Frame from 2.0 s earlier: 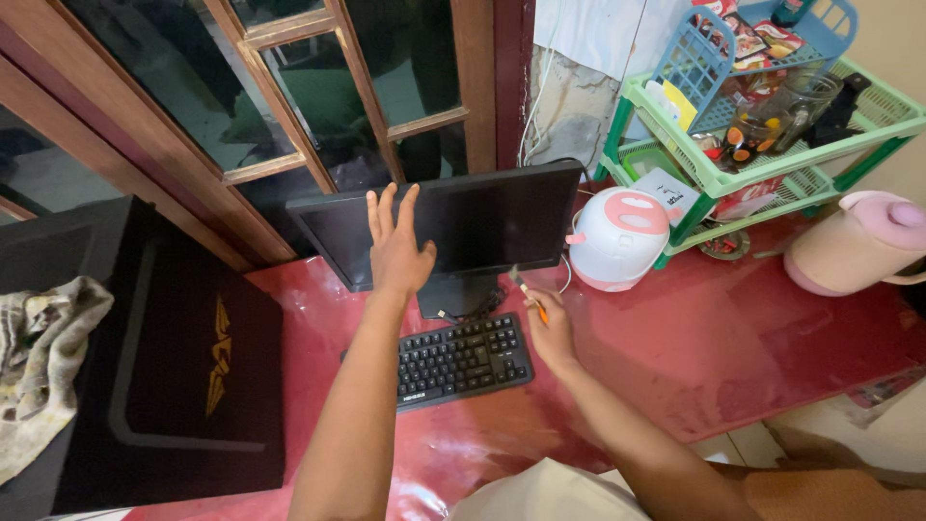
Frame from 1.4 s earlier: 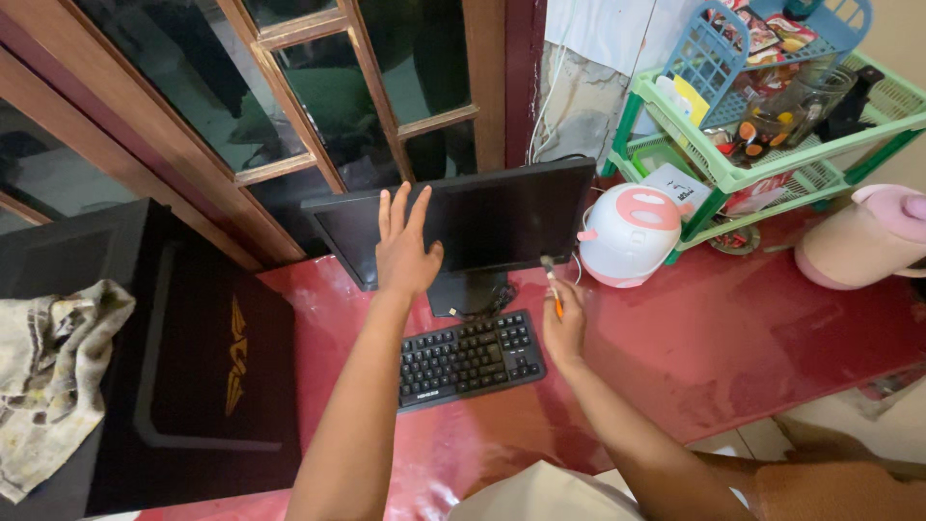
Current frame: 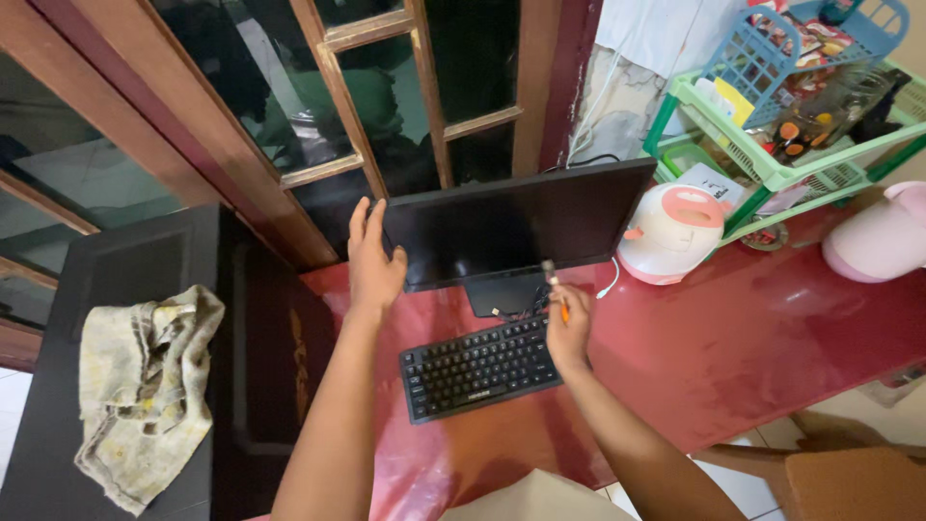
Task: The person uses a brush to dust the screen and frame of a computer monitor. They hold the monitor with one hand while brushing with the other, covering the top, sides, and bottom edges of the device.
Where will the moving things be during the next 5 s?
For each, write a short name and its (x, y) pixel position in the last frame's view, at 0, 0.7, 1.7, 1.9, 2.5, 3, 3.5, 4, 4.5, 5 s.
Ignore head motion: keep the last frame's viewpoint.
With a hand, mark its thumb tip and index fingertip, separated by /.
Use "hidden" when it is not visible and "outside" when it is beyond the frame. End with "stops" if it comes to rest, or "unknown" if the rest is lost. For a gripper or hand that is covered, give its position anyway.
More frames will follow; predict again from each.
small brush with orange handle: (557, 289) (520, 294) (478, 306) (456, 313) (426, 317) (421, 324) (438, 315) (484, 309) (458, 313) (519, 303)
right hand: (556, 299)/(554, 289) (521, 300)/(519, 292) (474, 312)/(473, 304) (459, 314)/(455, 306) (425, 322)/(419, 311) (420, 332)/(417, 321) (439, 323)/(434, 308) (485, 320)/(483, 309) (460, 314)/(455, 307) (517, 307)/(514, 297)

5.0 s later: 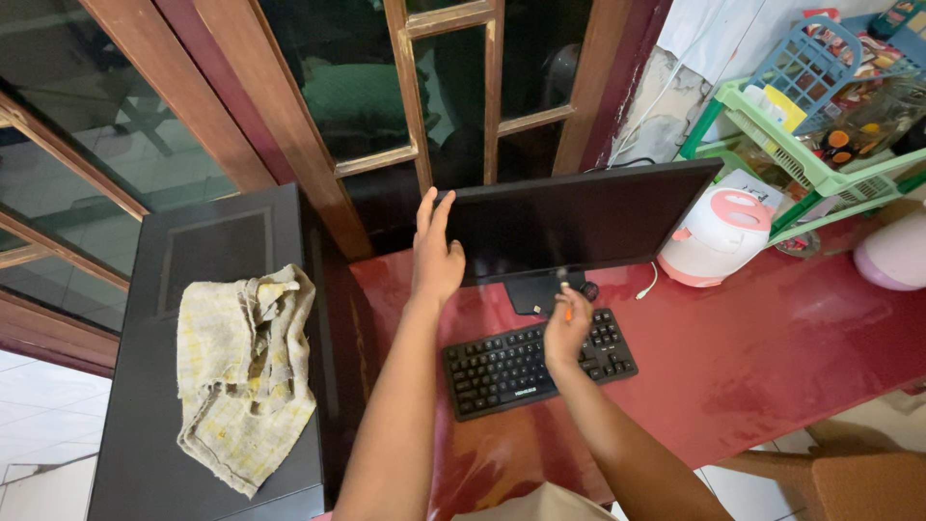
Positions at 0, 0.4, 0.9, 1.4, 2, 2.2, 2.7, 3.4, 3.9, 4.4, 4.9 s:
small brush with orange handle: (566, 295) (535, 296) (550, 294) (612, 284) (598, 285) (631, 282) (602, 286) (649, 284) (637, 284) (641, 281) (623, 287)
left hand: (452, 246)/(452, 192) (452, 246)/(451, 192) (452, 248)/(451, 195) (451, 250)/(451, 194) (453, 248)/(453, 192) (453, 248)/(453, 193) (454, 248)/(453, 194) (483, 239)/(472, 190) (535, 234)/(530, 187) (548, 234)/(545, 186) (546, 236)/(544, 186)
right hand: (563, 299)/(561, 290) (538, 301)/(532, 295) (552, 297)/(546, 289) (610, 290)/(605, 283) (604, 289)/(597, 283) (631, 284)/(627, 279) (611, 290)/(601, 281) (646, 287)/(640, 281) (644, 287)/(638, 281) (653, 283)/(645, 277) (630, 286)/(621, 282)

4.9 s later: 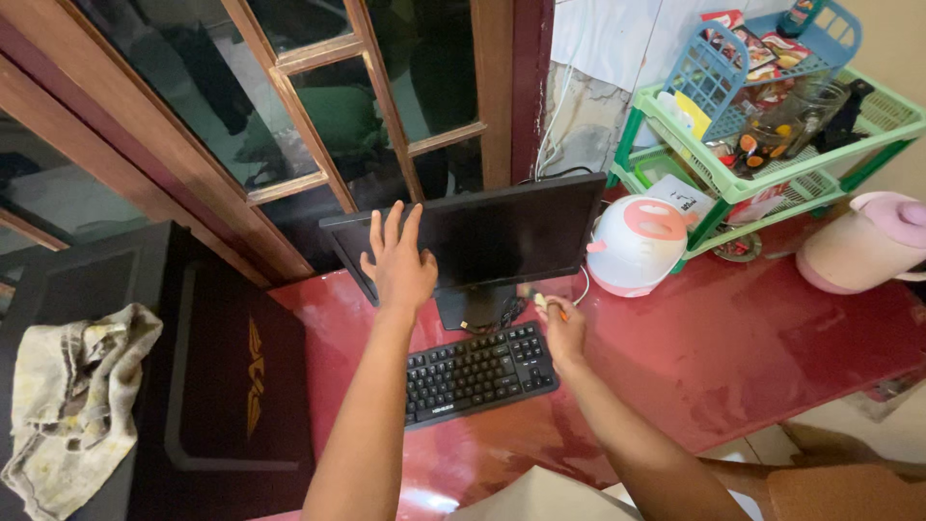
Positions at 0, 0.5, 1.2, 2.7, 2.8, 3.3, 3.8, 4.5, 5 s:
small brush with orange handle: (543, 302) (521, 303) (537, 300) (519, 292) (524, 291) (504, 296) (479, 302) (454, 306) (450, 308)
black wired keyboard: (466, 376) (466, 376) (466, 376) (463, 396) (463, 395) (460, 398) stops
left hand: (425, 258)/(419, 209) (423, 263)/(420, 206) (425, 271)/(421, 228) (482, 372)/(477, 357) (482, 371)/(476, 356) (479, 372)/(477, 362) (447, 363)/(433, 333) (419, 376)/(408, 343) (413, 378)/(405, 342)
right hand: (549, 302)/(542, 297) (522, 306)/(521, 300) (541, 300)/(536, 299) (522, 296)/(519, 288) (523, 296)/(521, 288) (511, 301)/(509, 293) (482, 306)/(479, 297) (459, 308)/(456, 300) (450, 312)/(449, 302)

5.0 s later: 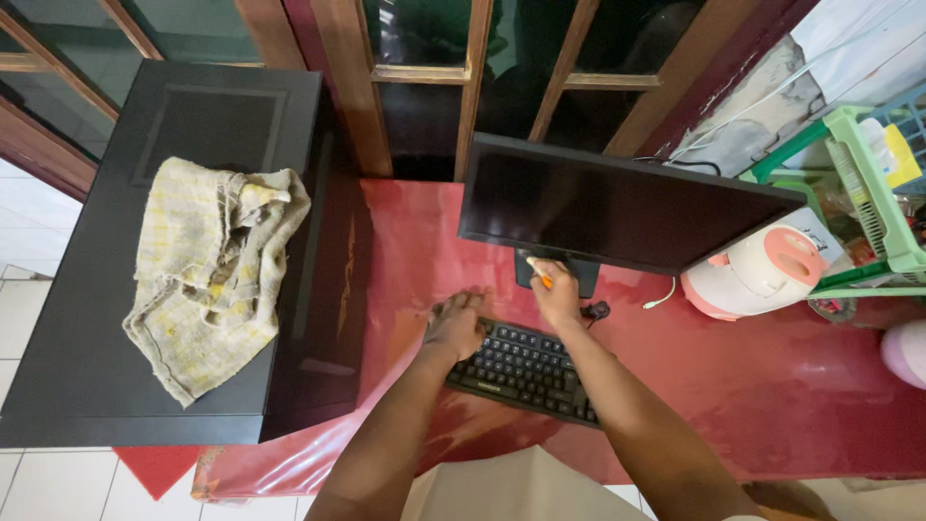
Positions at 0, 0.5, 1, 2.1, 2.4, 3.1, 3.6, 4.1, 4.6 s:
small brush with orange handle: (538, 269) (544, 278) (550, 299) (599, 310) (599, 312) (586, 306) (603, 297) (607, 285) (622, 283)
left hand: (479, 328)/(479, 288) (476, 335)/(479, 296) (486, 345)/(488, 304) (485, 356)/(489, 316) (485, 357)/(490, 314) (478, 356)/(486, 319) (486, 353)/(488, 317) (507, 353)/(503, 318) (520, 353)/(511, 317)
right hand: (537, 274)/(538, 263) (548, 288)/(547, 278) (556, 300)/(550, 294) (601, 312)/(601, 309) (603, 315)/(602, 311) (594, 311)/(590, 305) (611, 304)/(607, 297) (611, 289)/(607, 282) (623, 286)/(622, 276)

